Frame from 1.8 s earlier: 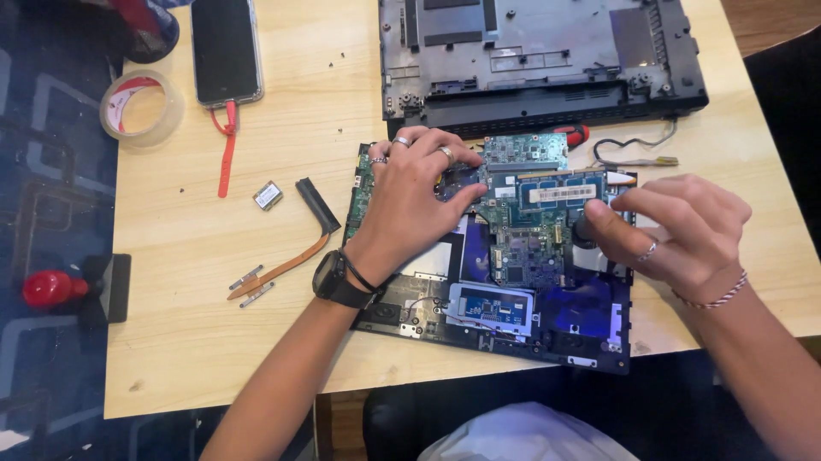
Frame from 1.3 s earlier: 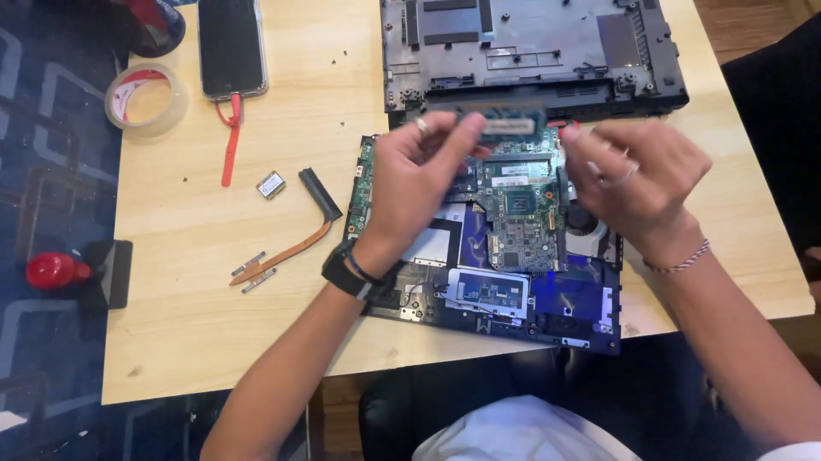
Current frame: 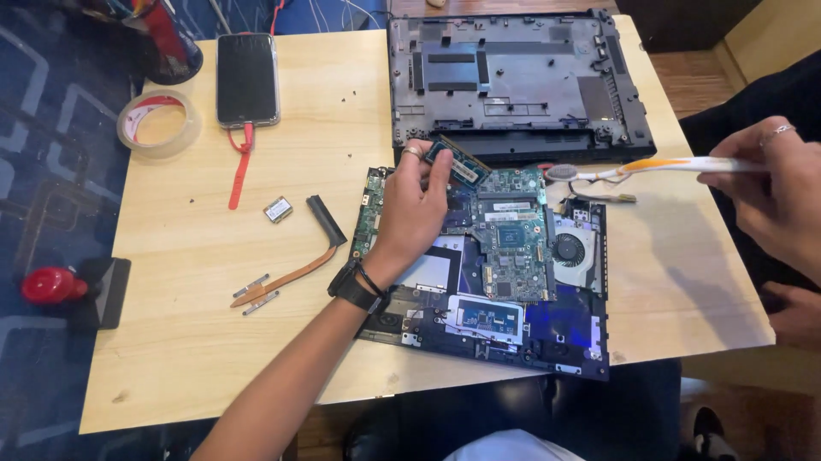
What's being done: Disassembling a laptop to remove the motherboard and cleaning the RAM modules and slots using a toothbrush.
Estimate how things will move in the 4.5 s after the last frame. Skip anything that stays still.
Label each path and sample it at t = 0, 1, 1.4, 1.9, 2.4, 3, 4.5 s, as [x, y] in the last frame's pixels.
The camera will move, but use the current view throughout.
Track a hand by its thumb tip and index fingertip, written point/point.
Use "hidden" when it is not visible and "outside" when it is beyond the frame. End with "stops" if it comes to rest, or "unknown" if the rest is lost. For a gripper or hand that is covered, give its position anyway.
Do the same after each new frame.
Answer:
blue-green RAM module: [459, 164] [479, 208] [490, 228] [480, 220] [485, 232] stops
orange and white toothbrush: [680, 165] [556, 205] [545, 219] [530, 229] [555, 216] [542, 222] [561, 182]
left hand: [451, 155]/[448, 157] [473, 184]/[485, 184] [483, 207]/[494, 200] [481, 198]/[494, 195] [488, 209]/[500, 208] stops
right hand: [705, 174]/[719, 159] [553, 254]/[558, 192] [538, 289]/[547, 206] [520, 253]/[525, 216] [529, 255]/[557, 213] [515, 256]/[549, 215] [534, 222]/[550, 195]

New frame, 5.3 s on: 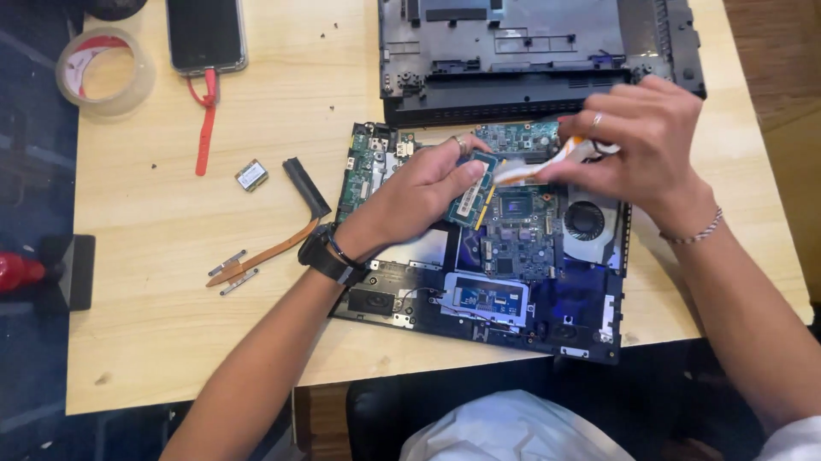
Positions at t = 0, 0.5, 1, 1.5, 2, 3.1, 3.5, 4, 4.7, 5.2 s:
blue-green RAM module: [475, 190] [478, 196] [476, 209] [476, 207] [480, 210] [492, 191] [534, 175] [537, 169] [521, 146] [512, 146]
orange and white toothbrush: [568, 149] [590, 154] [542, 197] [541, 203] [588, 147] [610, 163] [607, 165] [593, 211] [599, 150] [589, 158]
left hand: [485, 172]/[498, 167] [485, 172]/[496, 174] [490, 185]/[497, 195] [492, 184]/[500, 192] [495, 187]/[489, 199] [499, 172]/[511, 179] [525, 176]/[519, 169] [529, 192]/[535, 163] [503, 154]/[504, 161] [497, 154]/[495, 162]
right hand: [534, 190]/[565, 145] [554, 194]/[588, 146] [531, 227]/[552, 174] [514, 245]/[544, 183] [545, 178]/[600, 130] [578, 188]/[600, 157] [565, 196]/[564, 158] [569, 163]/[560, 155] [579, 156]/[606, 141] [558, 168]/[587, 146]

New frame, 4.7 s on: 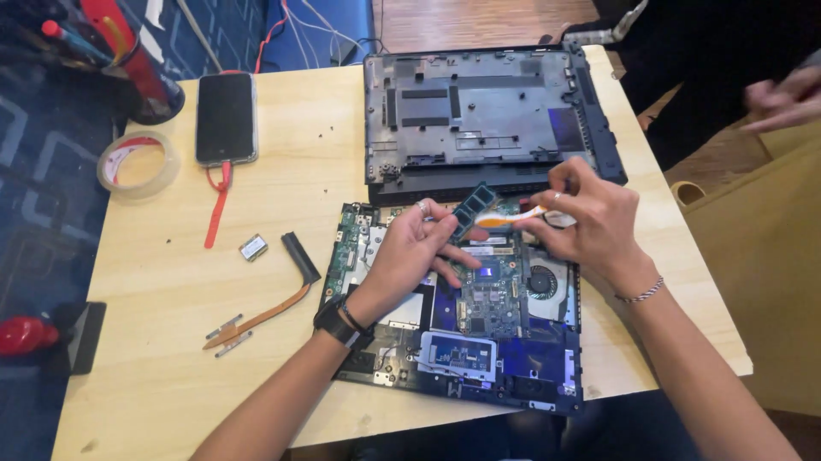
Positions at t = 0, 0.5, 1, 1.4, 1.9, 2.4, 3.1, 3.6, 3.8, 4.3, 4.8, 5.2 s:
blue-green RAM module: [471, 211] [464, 212] [461, 211] [457, 211] [457, 206] [461, 210] [454, 201] [455, 204] [470, 209] [457, 217] [453, 234] [449, 237]
orange and white toothbrush: [534, 214] [525, 220] [523, 207] [518, 215] [536, 203] [507, 218] [498, 208] [523, 196] [489, 214] [496, 224] [531, 196] [513, 240]
left hand: [455, 218]/[459, 224] [451, 218]/[452, 225] [447, 217]/[448, 222] [444, 217]/[446, 223] [440, 215]/[444, 219] [446, 220]/[442, 230] [440, 214]/[437, 222] [440, 213]/[441, 217] [446, 215]/[449, 214] [447, 221]/[456, 230] [449, 226]/[455, 217] [449, 231]/[459, 221]
right hand: [517, 218]/[540, 207] [500, 228]/[523, 211] [503, 214]/[525, 202] [489, 226]/[525, 205] [499, 216]/[534, 201] [484, 234]/[517, 202] [479, 220]/[511, 196] [491, 202]/[520, 188] [476, 217]/[481, 197] [481, 236]/[490, 201] [523, 209]/[545, 207] [510, 245]/[529, 236]

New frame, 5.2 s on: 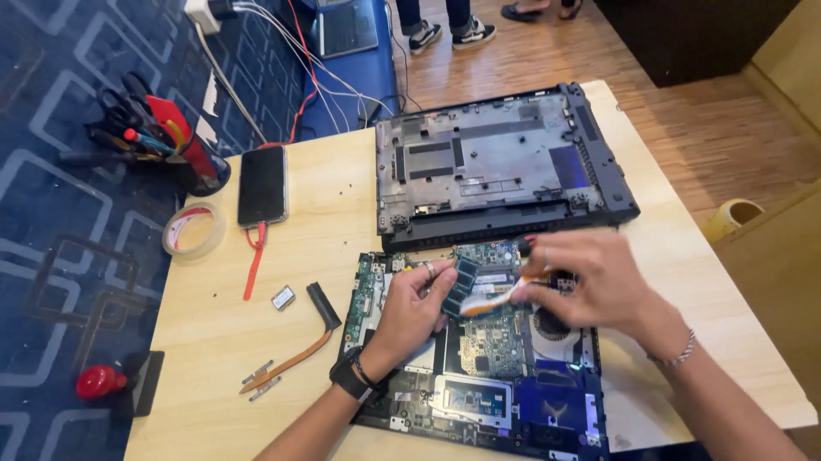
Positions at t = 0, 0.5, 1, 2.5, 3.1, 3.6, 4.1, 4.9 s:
blue-green RAM module: [458, 286] [463, 294] [468, 299] [455, 296] [468, 299] [462, 298] [460, 296] [445, 295]
orange and white toothbrush: [516, 288] [511, 300] [524, 282] [528, 266] [506, 298] [543, 258] [519, 294] [493, 293]
right hand: [510, 294]/[533, 283] [476, 336]/[515, 290] [497, 313]/[538, 281] [496, 292]/[537, 263] [482, 321]/[522, 286] [512, 289]/[550, 266] [484, 317]/[528, 286] [469, 307]/[507, 273]

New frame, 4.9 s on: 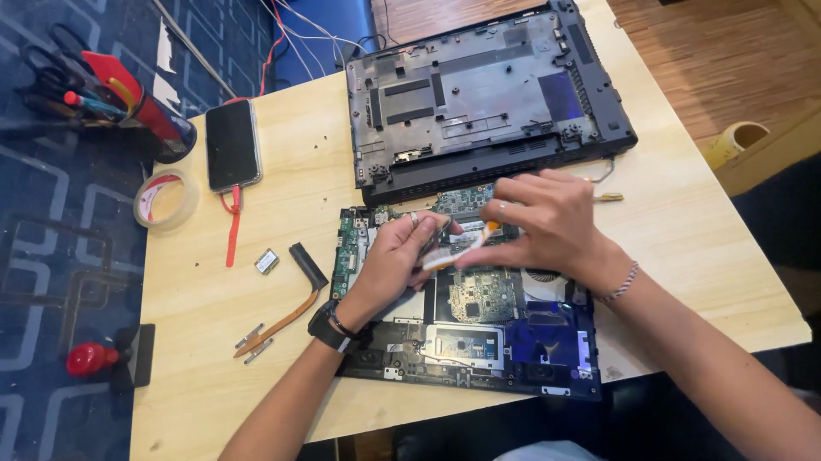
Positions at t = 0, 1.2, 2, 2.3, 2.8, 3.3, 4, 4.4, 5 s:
blue-green RAM module: [432, 243] [427, 240] [451, 227] [438, 213] [434, 217] [435, 214] [437, 215] [439, 217] [434, 210]
orange and white toothbrush: [482, 237] [512, 197] [510, 203] [500, 187] [509, 189] [505, 208] [501, 204] [508, 197] [509, 201]
left hand: [429, 222]/[457, 230] [436, 229]/[464, 241] [438, 226]/[482, 226] [436, 223]/[468, 224] [436, 224]/[468, 231] [429, 221]/[463, 217] [417, 216]/[464, 218] [427, 218]/[451, 229] [424, 221]/[448, 212]
right hand: [458, 254]/[496, 215] [478, 217]/[520, 197] [466, 211]/[482, 218] [494, 193]/[499, 200] [498, 188]/[519, 190] [487, 210]/[509, 196] [488, 206]/[512, 195] [490, 219]/[513, 194] [488, 224]/[511, 196]

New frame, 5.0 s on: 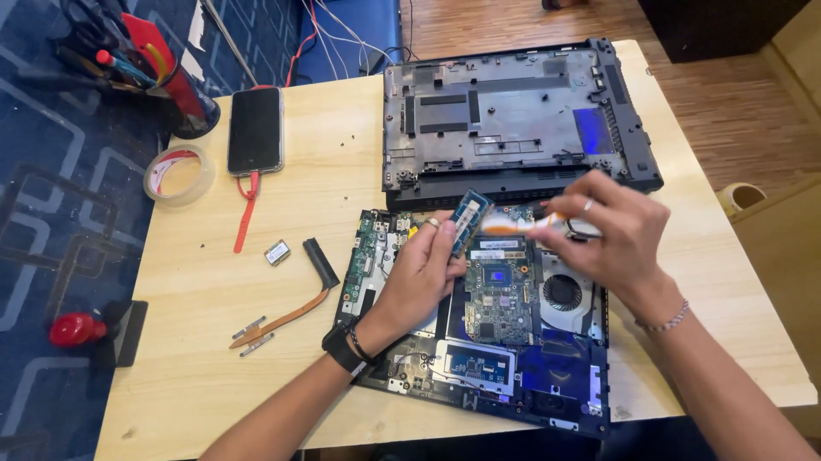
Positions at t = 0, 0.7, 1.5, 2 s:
blue-green RAM module: [464, 223] [483, 244] [485, 245] [480, 238]
orange and white toothbrush: [541, 224] [558, 232] [561, 238] [549, 225]
left hand: [455, 232]/[476, 227] [453, 248]/[485, 221] [453, 242]/[482, 234] [471, 254]/[485, 234]
right hand: [519, 244]/[542, 219] [554, 234]/[558, 220] [553, 234]/[553, 225] [538, 224]/[544, 224]

